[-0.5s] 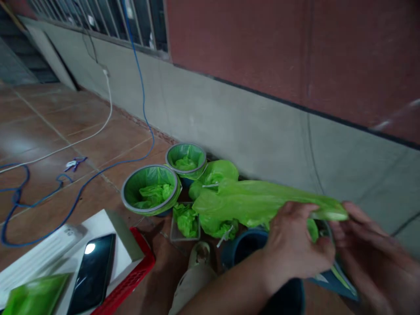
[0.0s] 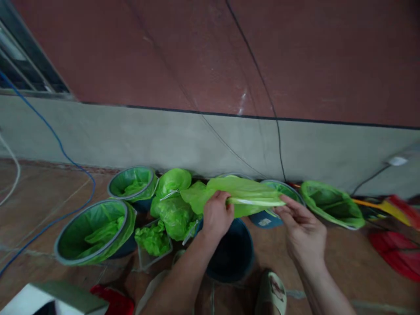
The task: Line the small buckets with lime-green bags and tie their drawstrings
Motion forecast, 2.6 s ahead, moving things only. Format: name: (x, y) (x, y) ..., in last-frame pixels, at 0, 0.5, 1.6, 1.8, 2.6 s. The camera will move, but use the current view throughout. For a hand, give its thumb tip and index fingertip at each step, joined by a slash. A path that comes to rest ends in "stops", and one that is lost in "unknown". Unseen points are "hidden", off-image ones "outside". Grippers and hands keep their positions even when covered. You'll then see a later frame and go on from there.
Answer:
lime-green drawstring bag: (235, 195) (254, 221) (264, 243) (263, 238) (254, 225)
left hand: (228, 204)/(232, 199) (227, 207)/(234, 201) (252, 221)/(256, 215) (236, 210)/(246, 203) (243, 207)/(246, 203)
right hand: (277, 205)/(281, 197) (304, 225)/(301, 223) (282, 209)/(276, 208) (284, 210)/(277, 208) (263, 212)/(258, 206)

